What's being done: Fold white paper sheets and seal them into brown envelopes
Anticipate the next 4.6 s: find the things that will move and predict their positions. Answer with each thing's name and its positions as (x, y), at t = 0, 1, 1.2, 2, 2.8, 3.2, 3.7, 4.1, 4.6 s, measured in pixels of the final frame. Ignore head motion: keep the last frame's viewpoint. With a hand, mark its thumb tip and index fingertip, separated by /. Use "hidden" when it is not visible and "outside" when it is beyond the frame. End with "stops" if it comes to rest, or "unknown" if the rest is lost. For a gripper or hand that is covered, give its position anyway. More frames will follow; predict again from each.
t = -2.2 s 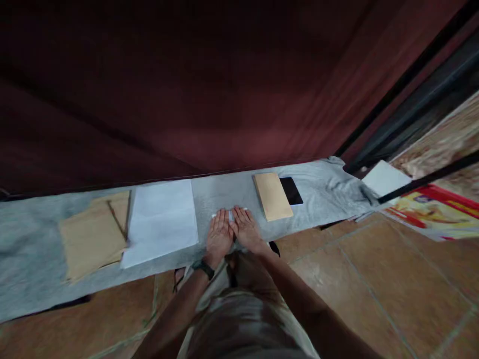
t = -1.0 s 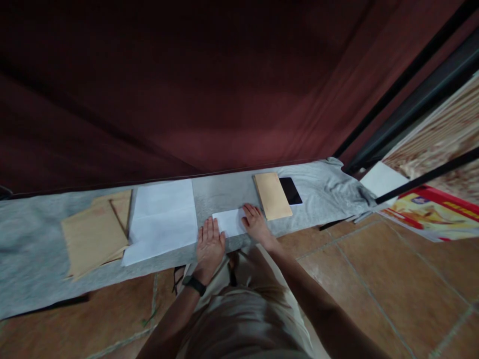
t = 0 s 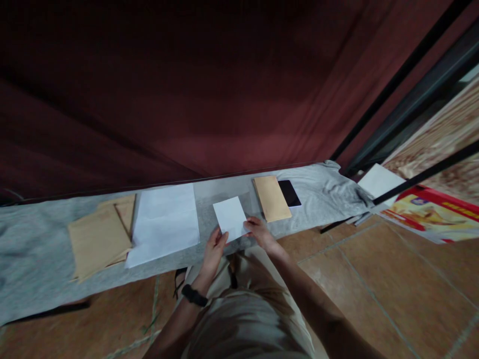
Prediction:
left hand: (227, 232)/(226, 227) (224, 239)/(230, 221) (227, 238)/(231, 224) (227, 239)/(222, 223) (238, 241)/(234, 225) (235, 242)/(232, 225) (233, 248)/(225, 230) (237, 235)/(231, 219) (237, 237)/(235, 220)
right hand: (242, 222)/(244, 224) (248, 220)/(246, 212) (238, 222)/(233, 214) (233, 223)/(233, 211) (239, 222)/(238, 210) (234, 239)/(230, 225) (242, 239)/(240, 223) (244, 238)/(242, 223) (232, 227)/(228, 217)

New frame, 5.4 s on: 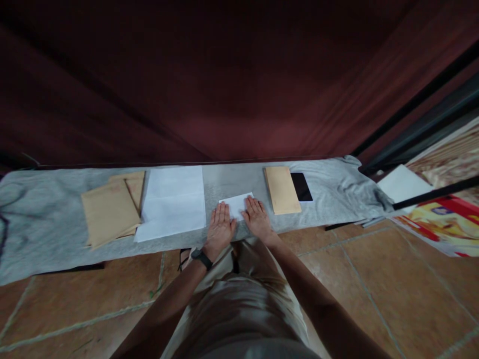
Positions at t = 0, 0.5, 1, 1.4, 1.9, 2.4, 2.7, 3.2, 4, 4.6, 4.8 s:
folded white paper: (237, 207) (238, 208) (237, 209) (238, 209) (240, 209) (241, 211) (243, 214) (243, 222) (243, 222) (243, 215) (243, 216)
right hand: (243, 213)/(246, 200) (250, 211)/(254, 200) (251, 212)/(252, 201) (254, 211)/(253, 199) (263, 208)/(259, 199) (255, 213)/(253, 210) (258, 215)/(251, 212) (258, 230)/(246, 219) (263, 231)/(251, 220) (257, 227)/(248, 217) (256, 229)/(246, 219)

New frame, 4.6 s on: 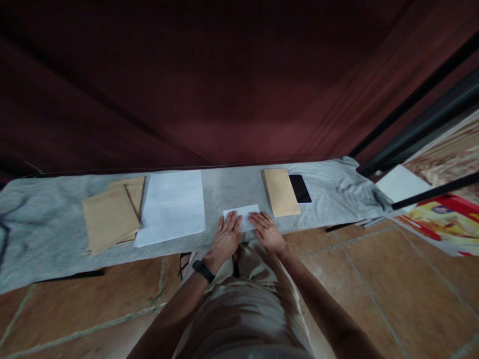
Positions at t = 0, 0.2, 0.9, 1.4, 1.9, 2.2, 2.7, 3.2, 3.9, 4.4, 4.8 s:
right hand: (256, 230)/(247, 220) (255, 232)/(246, 222) (255, 232)/(247, 220) (253, 230)/(246, 219) (244, 222)/(241, 212) (247, 222)/(245, 211) (249, 221)/(247, 211) (252, 223)/(247, 211) (248, 225)/(244, 214) stops

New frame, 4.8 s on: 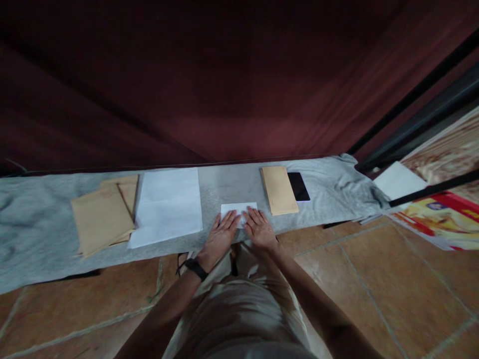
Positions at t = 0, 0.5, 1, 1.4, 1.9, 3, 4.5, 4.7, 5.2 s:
left hand: (231, 230)/(241, 218) (229, 231)/(240, 219) (230, 231)/(240, 219) (230, 231)/(240, 219) (236, 230)/(240, 216) (231, 226)/(227, 211) (237, 222)/(232, 208) (238, 220)/(233, 206) (233, 221)/(231, 207)
right hand: (246, 226)/(243, 214) (248, 226)/(245, 213) (243, 226)/(241, 214) (244, 229)/(242, 215) (245, 230)/(243, 216) (244, 230)/(243, 216) (249, 223)/(253, 208) (250, 223)/(253, 208) (237, 218)/(235, 207)

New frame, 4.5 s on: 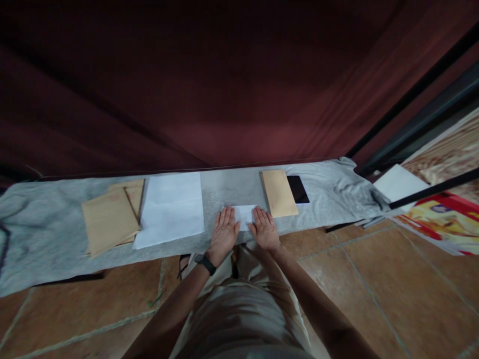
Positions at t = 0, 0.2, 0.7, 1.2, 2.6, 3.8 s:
left hand: (237, 224)/(233, 210) (238, 222)/(234, 209) (233, 223)/(232, 210) (233, 224)/(230, 209) (229, 222)/(222, 209) (224, 220)/(221, 224)
right hand: (250, 225)/(253, 210) (250, 225)/(253, 210) (237, 220)/(235, 210) (242, 221)/(244, 208) (253, 224)/(254, 210) (254, 216)/(253, 220)

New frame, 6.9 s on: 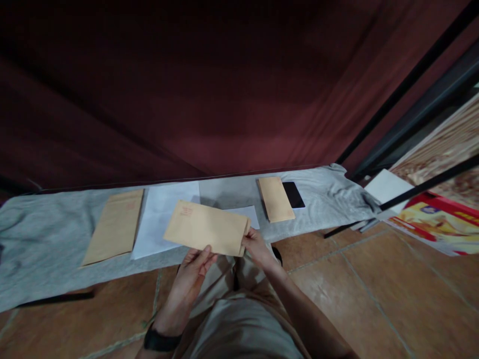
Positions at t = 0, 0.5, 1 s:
brown envelope: (207, 228) (219, 253) (226, 263)
left hand: (212, 246)/(203, 253) (227, 272)/(224, 243) (224, 280)/(229, 247)
right hand: (233, 237)/(232, 236) (249, 248)/(247, 247) (250, 263)/(242, 251)

